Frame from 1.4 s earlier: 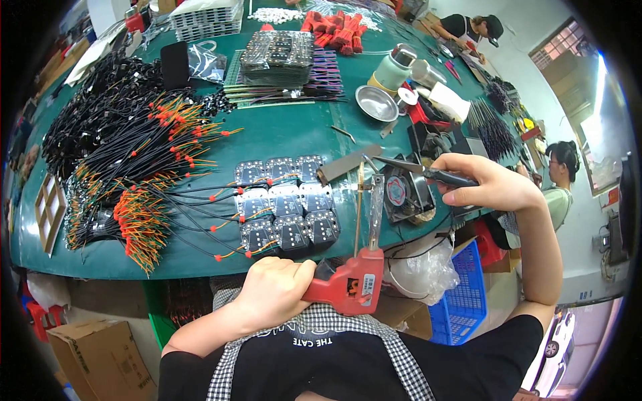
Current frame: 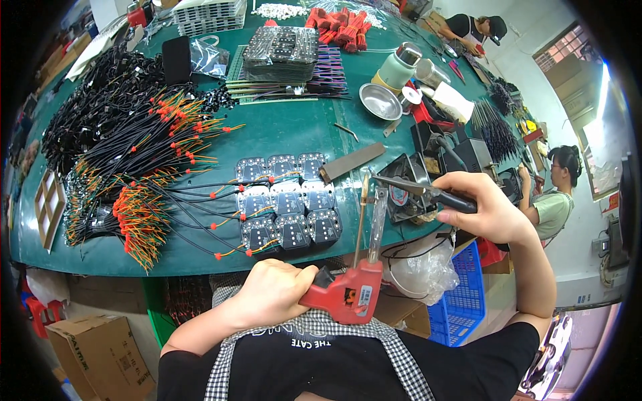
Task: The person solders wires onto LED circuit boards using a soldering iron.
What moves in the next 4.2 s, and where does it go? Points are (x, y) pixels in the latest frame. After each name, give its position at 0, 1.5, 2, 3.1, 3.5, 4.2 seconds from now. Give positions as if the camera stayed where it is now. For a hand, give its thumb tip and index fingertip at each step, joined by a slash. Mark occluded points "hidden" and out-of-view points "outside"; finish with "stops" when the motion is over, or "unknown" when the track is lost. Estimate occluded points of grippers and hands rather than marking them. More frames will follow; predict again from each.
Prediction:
red soldering gun: (354, 284) (346, 230) (405, 235) (393, 284) (391, 268) (387, 269)
black needle-nose pliers: (429, 192) (353, 127) stops
black wire with red plug: hidden hidden hidden (253, 215) (288, 205) (293, 205)
left hand: (311, 300)/(306, 277) (318, 281)/(306, 247) (369, 285)/(360, 254) (268, 213)/(265, 206) (298, 210)/(295, 204) (295, 211)/(294, 204)
right hand: (438, 218)/(433, 193) (365, 142)/(366, 119) (369, 282)/(383, 221) (362, 303)/(364, 277) (372, 282)/(368, 261) (368, 282)/(362, 274)

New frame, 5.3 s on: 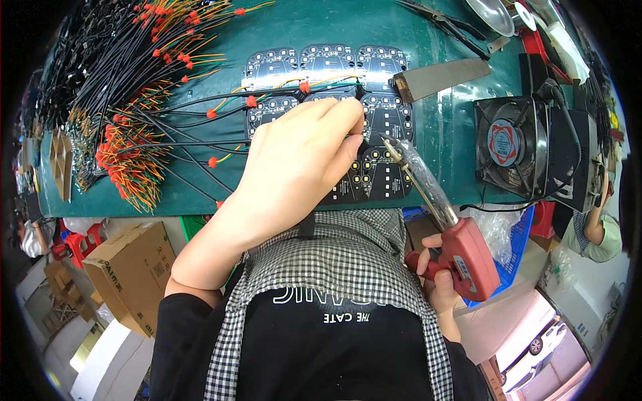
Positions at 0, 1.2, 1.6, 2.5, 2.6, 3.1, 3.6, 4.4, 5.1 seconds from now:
red soldering gun: (465, 256) (474, 254) (474, 245) (454, 281) (452, 280) (446, 276) (453, 280) (442, 283) (472, 273)
black wire with red plug: hidden (235, 12) (238, 13) (358, 188) (359, 187) (356, 187) (356, 188) (357, 184) (322, 204)
left hand: (352, 141)/(347, 130) (357, 145)/(353, 139) (240, 15)/(236, 3) (328, 203)/(353, 187) (327, 202)/(353, 186) (323, 204)/(350, 184) (325, 205)/(351, 183) (330, 209)/(357, 187) (258, 195)/(264, 96)
right hand: (438, 281)/(436, 228) (449, 276)/(439, 232) (452, 268)/(453, 221) (430, 304)/(428, 255) (426, 303)/(424, 254) (406, 295)/(422, 255) (426, 304)/(431, 248) (406, 297)/(422, 261) (452, 298)/(450, 248)

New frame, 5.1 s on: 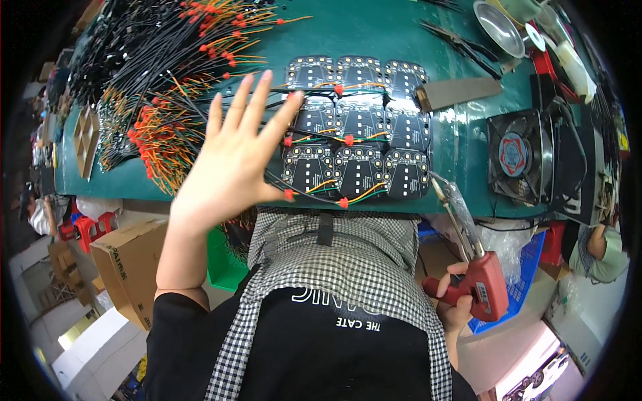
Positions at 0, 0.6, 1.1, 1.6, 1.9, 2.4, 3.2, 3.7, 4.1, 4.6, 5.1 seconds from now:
red soldering gun: (483, 281) (493, 277) (496, 278) (517, 244) (516, 254) (510, 272) (501, 259) (510, 223) (471, 208) (438, 195) (433, 198)
black LED circuit board panel: (359, 122) (349, 110) (284, 32) (69, 326) (203, 242) hidden hidden hidden hidden hidden hidden
black wire with red plug: (349, 140) (358, 123) (298, 33) hidden hidden hidden hidden hidden hidden hidden hidden
black wire with red plug: (344, 203) (352, 198) (301, 120) hidden hidden hidden hidden hidden hidden hidden hidden
black wire with red plug: hidden hidden hidden hidden hidden hidden (253, 58) (260, 93) (257, 118) (269, 116) (273, 114)
left hand: (283, 190)/(300, 97) (232, 113)/(263, 51) (148, 61)/(161, 2) (89, 317)/(84, 320) (194, 265)/(191, 260) (221, 226)/(209, 224) (253, 75)/(254, 76) (270, 95)/(272, 86) (284, 110)/(287, 103) (290, 117)/(287, 111) (291, 114)/(287, 113)
right hand: (464, 304)/(463, 258) (475, 296)/(481, 252) (479, 297)/(483, 254) (512, 266)/(511, 223) (511, 272)/(512, 227) (500, 292)/(501, 247) (486, 278)/(493, 234) (501, 246)/(494, 202) (446, 240)/(445, 185) (408, 222)/(411, 181) (401, 220)/(404, 191)

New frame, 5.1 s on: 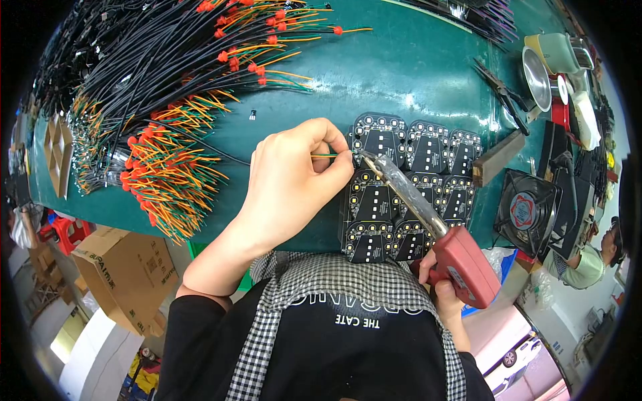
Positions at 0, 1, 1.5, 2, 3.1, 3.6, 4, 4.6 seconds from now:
red soldering gun: (463, 261) (460, 262) (470, 266) (463, 266) (477, 265) (488, 264) (478, 270) (465, 272)
black wire with red plug: (317, 155) (318, 155) (318, 154) (322, 163) (271, 173) stops
black wire with red plug: hidden hidden hidden hidden hidden (315, 120) (384, 159) (389, 162)
left hand: (337, 156)/(333, 156) (343, 159)/(336, 156) (342, 159)/(334, 155) (342, 167)/(338, 158) (308, 115)/(304, 104) (352, 119)/(349, 113) (387, 162)/(386, 160) (385, 162)/(386, 160)
right hand: (442, 286)/(434, 240) (425, 288)/(439, 233) (439, 294)/(444, 234) (439, 292)/(434, 242) (451, 294)/(446, 238) (467, 291)/(458, 238) (460, 293)/(458, 243) (431, 289)/(445, 242)

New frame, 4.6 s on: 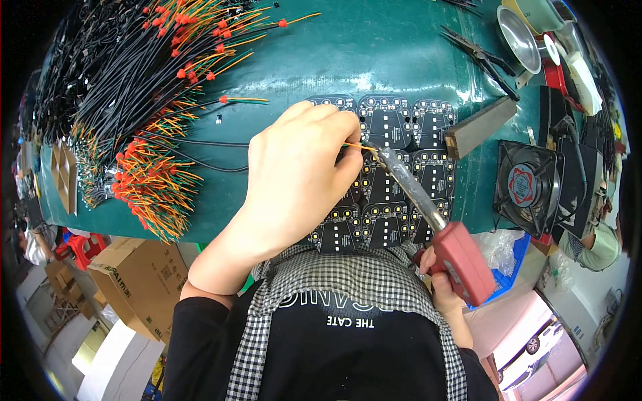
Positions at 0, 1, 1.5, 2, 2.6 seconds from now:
red soldering gun: (460, 258) (471, 250) (464, 251) (489, 253) (495, 256)
black wire with red plug: (347, 144) (349, 138) (355, 136) (312, 146) (312, 146)
black wire with red plug: (223, 99) (223, 99) (223, 99) (280, 101) (372, 115)
left hand: (344, 145)/(343, 143) (342, 137)/(344, 132) (341, 138)/(339, 134) (306, 105)/(307, 91) (366, 117)/(363, 109)
right hand: (422, 278)/(438, 227) (448, 276)/(438, 227) (426, 276)/(439, 220) (467, 280)/(454, 224) (474, 280)/(470, 224)

